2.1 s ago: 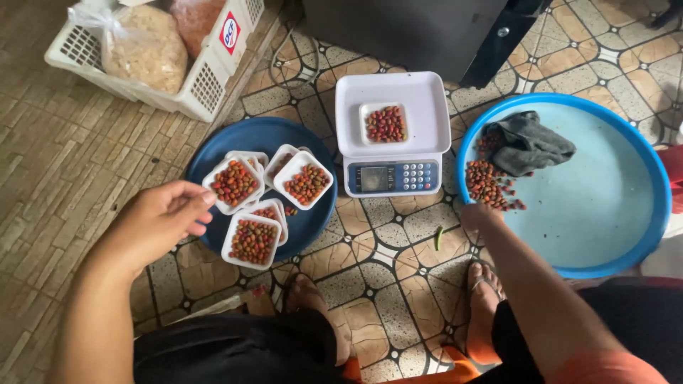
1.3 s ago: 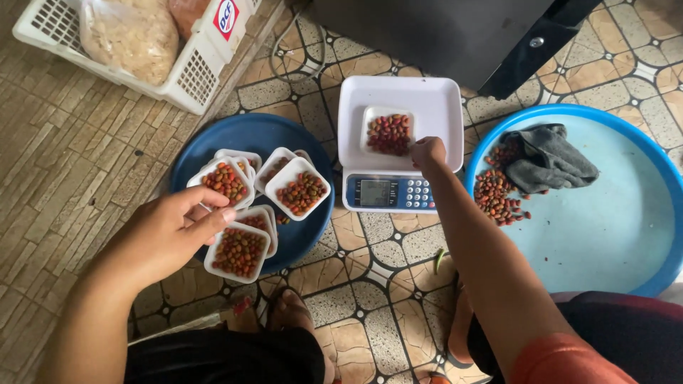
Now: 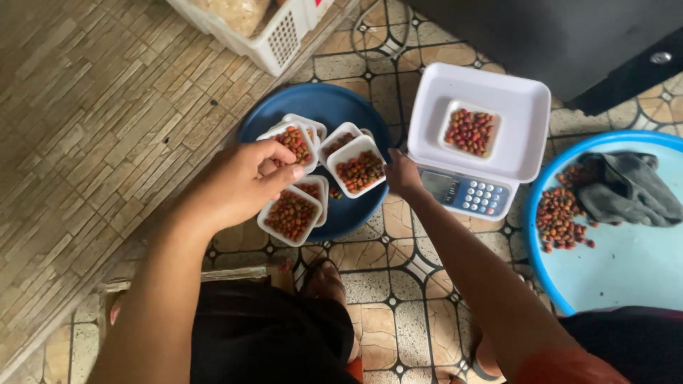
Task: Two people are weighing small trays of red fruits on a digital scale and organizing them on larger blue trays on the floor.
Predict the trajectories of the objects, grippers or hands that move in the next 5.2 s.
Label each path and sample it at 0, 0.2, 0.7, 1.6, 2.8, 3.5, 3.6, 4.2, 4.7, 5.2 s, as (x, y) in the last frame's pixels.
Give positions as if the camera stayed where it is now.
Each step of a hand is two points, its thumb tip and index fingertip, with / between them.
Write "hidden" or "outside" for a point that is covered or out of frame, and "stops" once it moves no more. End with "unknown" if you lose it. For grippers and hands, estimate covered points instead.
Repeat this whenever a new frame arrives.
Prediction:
white foam tray of dark red fruits: (470, 131) (470, 131) (470, 131) (476, 127) (650, 270) (615, 288) stops
white foam tray of red and green fruits: (357, 167) (356, 166) (363, 166) (400, 144) (457, 126) (459, 140) (459, 141) (460, 135) stops
left hand: (301, 175)/(296, 165) (288, 168)/(285, 165) (275, 167)/(274, 167) (372, 153)/(368, 147) (427, 133)/(425, 131) (432, 140)/(428, 140) (431, 133)/(426, 140) (329, 126)/(332, 129) (309, 164)/(302, 161) (245, 173)/(245, 175)
right hand: (388, 164)/(390, 150) (380, 151)/(382, 135) (386, 149)/(384, 147) (436, 130)/(432, 130) (665, 303)/(662, 301) (622, 331)/(625, 333) (632, 344)/(636, 347) (647, 244)/(652, 239) (514, 197)/(511, 197) (406, 198)/(404, 204)

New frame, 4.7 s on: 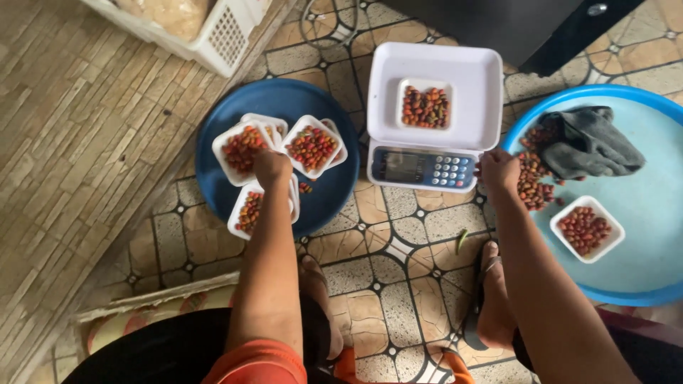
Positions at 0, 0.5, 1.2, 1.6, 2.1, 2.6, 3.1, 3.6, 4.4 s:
white foam tray of red and green fruits: (425, 106) (425, 106) (424, 102) (407, 101) (383, 230) (384, 238) stops
white foam tray of bright red fruits: (244, 149) (244, 149) (244, 149) (244, 149) (244, 149) (244, 149) (248, 153) (320, 117) (423, 112)
left hand: (278, 152)/(271, 151) (218, 172)/(219, 174) (223, 202)/(227, 203) (213, 191)/(215, 195) (255, 178)/(259, 189) (220, 191)/(229, 195) (232, 178)/(235, 182) (293, 143)/(293, 141) (336, 138)/(332, 135)
right hand: (482, 158)/(479, 158) (379, 173)/(379, 180) (450, 112)/(454, 112) (430, 115)/(435, 108) (402, 213)/(398, 207) (345, 165)/(346, 163) (339, 169)/(339, 173) (357, 131)/(351, 129) (456, 118)/(456, 114)

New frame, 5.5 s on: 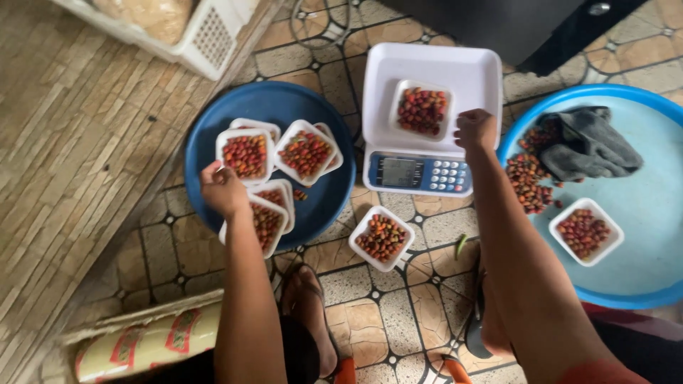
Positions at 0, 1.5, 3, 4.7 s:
white foam tray of bright red fruits: (422, 111) (509, 109) (445, 231) (445, 231)
white foam tray of mixed red fruits: (259, 225) (401, 110) (422, 99) (641, 226)
left hand: (226, 167)/(220, 160) (368, 113)/(369, 110) (217, 178)/(215, 186) (258, 115)/(242, 110)
right hand: (459, 119)/(460, 116) (529, 134)/(531, 127) (462, 117)/(471, 114) (616, 247)/(621, 265)

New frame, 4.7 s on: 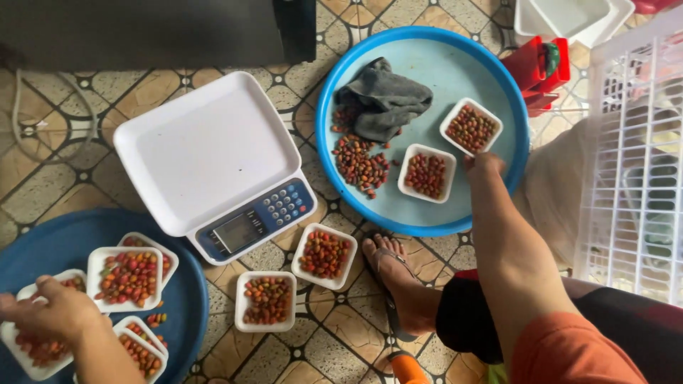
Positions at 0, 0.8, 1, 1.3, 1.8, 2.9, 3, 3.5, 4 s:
white foam tray of mixed red fruits: (471, 127) (447, 136) stops
white foam tray of red fruits: (137, 355) (137, 355) (129, 343) (146, 338) (180, 258) (225, 142) (225, 142) (225, 142) (219, 147)
left hand: (32, 279)/(1, 292) (77, 363)/(70, 365) (110, 353)/(111, 350) (134, 348)/(130, 344) (153, 267)/(151, 260) (35, 285)/(30, 274) (33, 286)/(28, 276) (54, 282)/(53, 272) (82, 271)/(75, 264)
right hand: (464, 155)/(477, 166) (254, 171)/(247, 170) (222, 213)/(214, 210) (204, 229)/(193, 226) (207, 259)/(207, 251) (274, 115)/(271, 109) (275, 116)/(271, 110) (269, 137)/(267, 133) (255, 152)/(258, 149)

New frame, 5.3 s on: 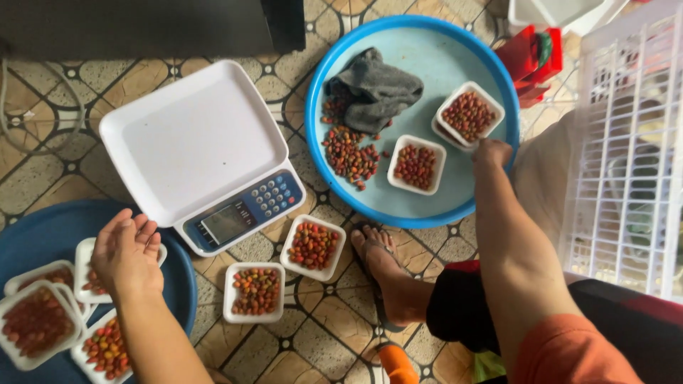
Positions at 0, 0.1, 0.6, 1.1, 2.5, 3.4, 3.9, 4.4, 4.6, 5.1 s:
white foam tray of red fruits: (470, 114) (459, 124) stops
white foam tray of red and orange fruits: (108, 348) (108, 348) (108, 348) (108, 348) (158, 280) (217, 135) (224, 133) (224, 133) (224, 133) (266, 104)
left hand: (124, 220)/(127, 211) (127, 219)/(131, 208) (120, 227)/(118, 217) (139, 277)/(139, 275) (141, 302)/(135, 296) (111, 269)/(109, 261) (114, 275)/(109, 269) (121, 277)/(115, 271) (128, 276)/(120, 270) (132, 270)/(125, 265)
right hand: (486, 141)/(490, 139) (496, 131)/(507, 136) (338, 123)/(337, 110) (236, 201)/(224, 189) (190, 274)/(195, 267) (249, 128)/(249, 126) (260, 111)/(262, 104) (269, 127)/(270, 121) (266, 137)/(269, 133) (299, 128)/(300, 126)

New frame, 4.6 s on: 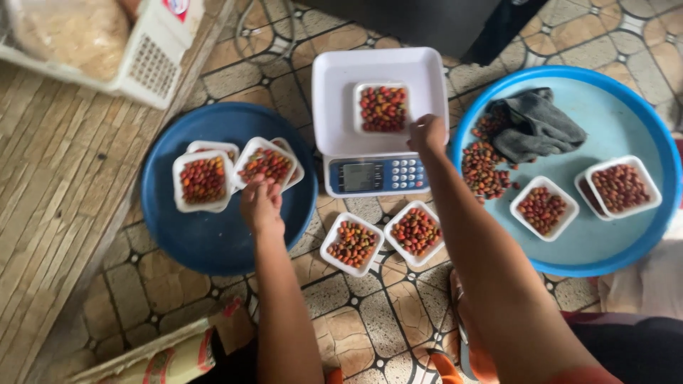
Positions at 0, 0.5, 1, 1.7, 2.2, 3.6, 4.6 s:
white foam tray of red and orange fruits: (382, 108) (430, 98) (615, 179) stops
white foam tray of red and yellow fruits: (266, 166) (266, 166) (266, 166) (266, 166) (266, 166) (267, 149) (375, 107)
left hand: (266, 182)/(261, 176) (273, 179)/(271, 173) (307, 164)/(305, 158) (325, 165)/(322, 158) (267, 196)/(268, 196) (278, 172)/(273, 170) (355, 127)/(355, 120)
right hand: (414, 126)/(416, 124) (446, 131)/(446, 130) (607, 207)/(608, 208) (553, 173)/(566, 174) (395, 167)/(394, 161) (374, 177)/(371, 171) (378, 183)/(373, 179)

